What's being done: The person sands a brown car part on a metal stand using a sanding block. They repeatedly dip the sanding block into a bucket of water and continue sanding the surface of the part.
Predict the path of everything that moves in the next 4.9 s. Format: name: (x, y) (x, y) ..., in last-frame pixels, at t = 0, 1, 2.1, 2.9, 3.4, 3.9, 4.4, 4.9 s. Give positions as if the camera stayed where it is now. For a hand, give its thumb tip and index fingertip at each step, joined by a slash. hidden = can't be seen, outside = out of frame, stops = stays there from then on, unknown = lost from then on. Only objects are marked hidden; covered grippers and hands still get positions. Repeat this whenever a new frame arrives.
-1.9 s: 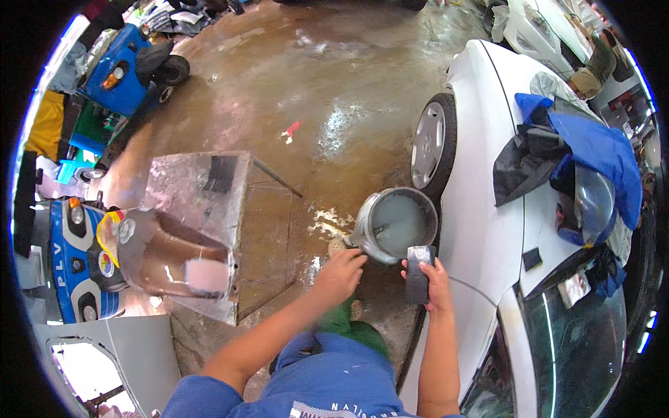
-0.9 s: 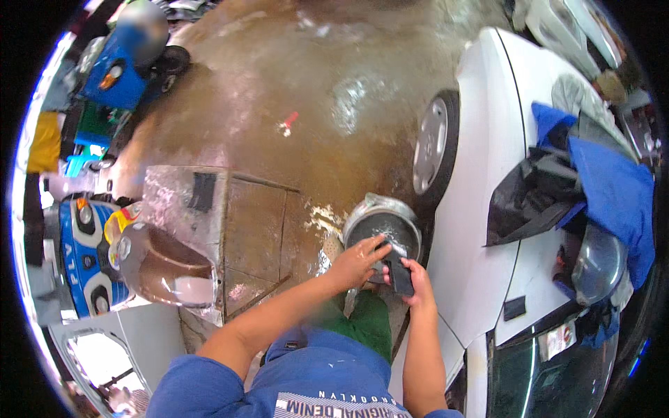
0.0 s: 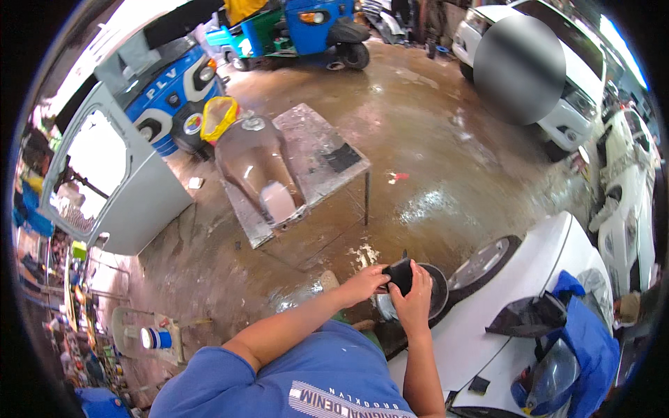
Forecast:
wide black sanding block: (400, 276) (284, 184) (348, 261) (325, 243) (312, 232) (277, 204) (268, 212) (280, 193)
black sandpaper sheet: (398, 276) (277, 193) (345, 262) (324, 243) (312, 232) (276, 206) (267, 212) (279, 191)
left hand: (389, 278)/(395, 273) (264, 190)/(274, 188) (333, 260)/(334, 272) (423, 286)/(427, 287) (309, 226)/(309, 237) (269, 203)/(272, 216) (265, 206)/(268, 219) (276, 185)/(277, 200)
right hand: (393, 287)/(414, 262) (281, 195)/(286, 184) (252, 179)/(242, 179) (241, 171)/(225, 173) (251, 188)/(234, 190) (258, 194)/(237, 198) stops

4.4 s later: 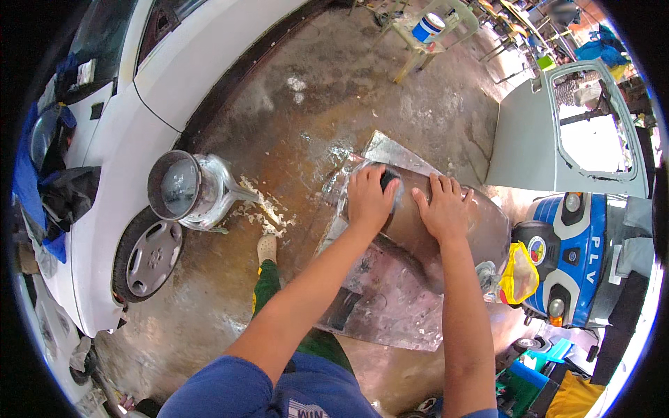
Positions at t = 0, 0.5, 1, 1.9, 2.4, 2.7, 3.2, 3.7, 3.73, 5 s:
wide black sanding block: (386, 182) (385, 215) (397, 193) (386, 197) (387, 211) (384, 215) (381, 192) (391, 187) (390, 199) (383, 208)
black sandpaper sheet: (387, 181) (388, 216) (399, 195) (387, 196) (387, 209) (384, 214) (382, 191) (391, 186) (391, 197) (383, 205)
left hand: (395, 186)/(380, 173) (398, 220)/(384, 203) (404, 210)/(403, 185) (392, 214)/(395, 193) (396, 225)/(394, 203) (395, 228)/(388, 207) (390, 194)/(383, 180) (406, 200)/(400, 184) (404, 209)/(400, 192) (397, 223)/(392, 204)
right hand: (414, 193)/(435, 174) (419, 198)/(440, 180) (419, 192)/(439, 176) (428, 192)/(440, 178) stops

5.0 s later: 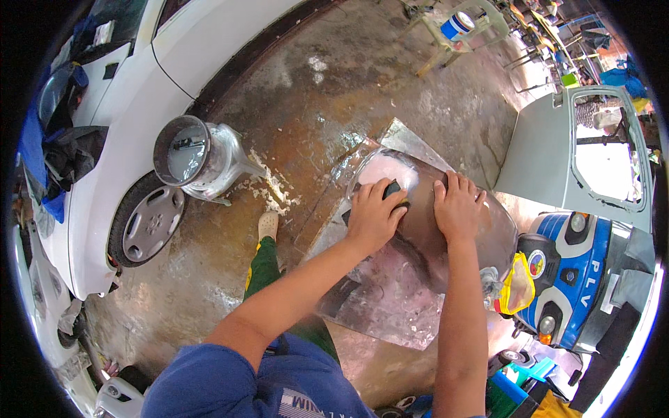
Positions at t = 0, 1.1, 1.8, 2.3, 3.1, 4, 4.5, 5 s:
wide black sanding block: (392, 194) (387, 194) (380, 200) (376, 170) (377, 205) (400, 168) (415, 178) (405, 210)
black sandpaper sheet: (392, 191) (386, 192) (380, 199) (378, 169) (376, 203) (401, 166) (416, 175) (406, 208)
left hand: (405, 211)/(402, 192) (397, 202)/(391, 188) (389, 204)/(380, 189) (384, 175)/(375, 163) (385, 210)/(378, 196) (408, 178)/(408, 162) (421, 193)/(425, 175) (410, 231)/(415, 214)

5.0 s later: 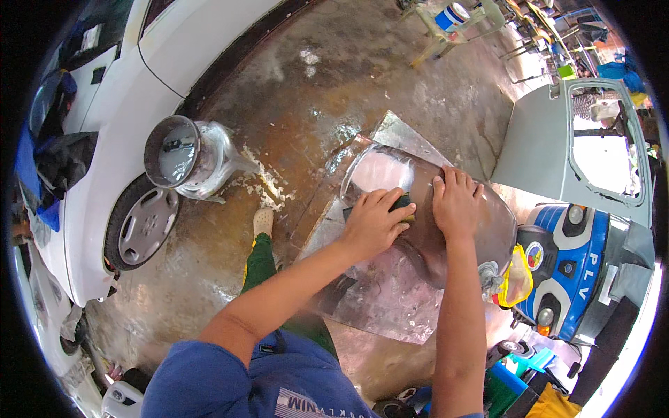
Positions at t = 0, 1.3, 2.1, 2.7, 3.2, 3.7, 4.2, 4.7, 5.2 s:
wide black sanding block: (400, 206) (393, 156) (173, 196) (172, 173) (172, 156) stops
black sandpaper sheet: (401, 204) (396, 155) (169, 188) (168, 168) (169, 154) (188, 117) (289, 137) (339, 91) (352, 10)
narrow dark sanding block: (178, 144) (178, 144) (178, 144) (180, 154) (183, 164) (221, 156) (310, 165) (334, 108) (355, 1)
left hand: (406, 227)/(411, 210) (402, 162)/(399, 147) (169, 184)/(170, 181) (212, 175)/(214, 177) (162, 163)/(171, 147) (176, 112)/(188, 108) (280, 133)/(295, 128) (346, 74)/(350, 90) (346, 8)/(355, 10)
right hand: (439, 180)/(448, 168) (436, 176)/(446, 164) (391, 181)/(403, 161) (215, 164)/(215, 152) (191, 177)/(201, 166) (218, 168)/(238, 147) (311, 159)/(323, 144) (298, 138)/(310, 126) (356, 3)/(363, 11)

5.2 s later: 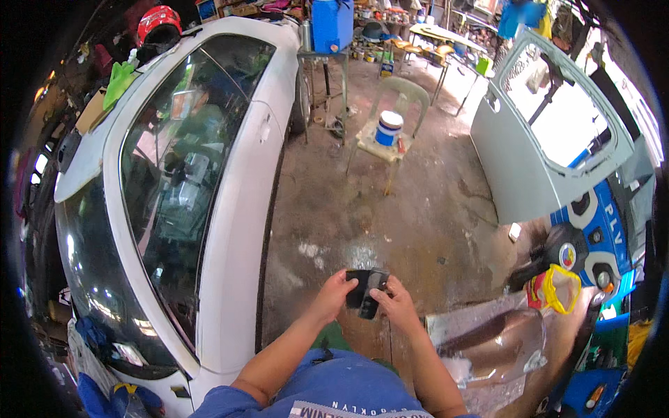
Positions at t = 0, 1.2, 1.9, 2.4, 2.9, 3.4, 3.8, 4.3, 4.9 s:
black sandpaper sheet: (365, 287) (442, 155) (495, 210) (498, 242) (378, 379) (300, 389) (350, 390) (435, 379) (450, 361)
narrow dark sanding block: (371, 296) (443, 154) (496, 208) (499, 239) (377, 379) (299, 388) (349, 390) (435, 379) (450, 361)
left hand: (356, 282)/(361, 274) (433, 150)/(439, 151) (492, 205)/(498, 208) (493, 241)/(495, 246) (461, 354)/(471, 364) (472, 341)/(479, 362) (468, 347)/(471, 369) (459, 347)/(458, 376) (461, 345)/(465, 379)
right hand: (370, 293)/(374, 283) (436, 163)/(454, 151) (485, 207)/(507, 215) (482, 236)/(505, 239) (381, 370)/(379, 381) (301, 388)/(299, 388) (293, 383)/(289, 384) (439, 370)/(434, 380) (452, 357)/(447, 367)

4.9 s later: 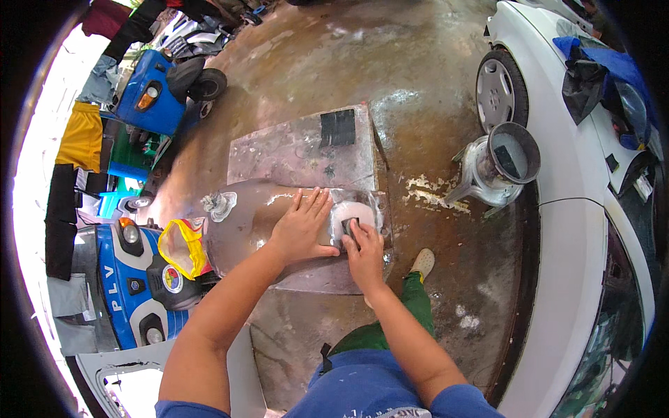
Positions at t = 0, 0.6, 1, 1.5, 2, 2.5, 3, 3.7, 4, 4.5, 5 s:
black sandpaper sheet: (349, 227) (367, 198) (359, 214) (363, 225) (372, 197) (367, 212) (355, 225) (353, 193) (359, 172) (346, 210) (343, 224)
narrow dark sanding block: (350, 229) (368, 200) (360, 216) (364, 227) (372, 198) (369, 213) (356, 226) (354, 194) (360, 173) (347, 211) (345, 226)
right hand: (347, 234)/(353, 218) (360, 211)/(366, 200) (358, 220)/(364, 209) (362, 229)/(367, 217) (368, 211)/(373, 200) (365, 220)/(369, 209) (352, 232)/(358, 218) (355, 199)/(360, 187) (355, 187)/(361, 174) (345, 219)/(346, 204) (344, 236)/(343, 219)

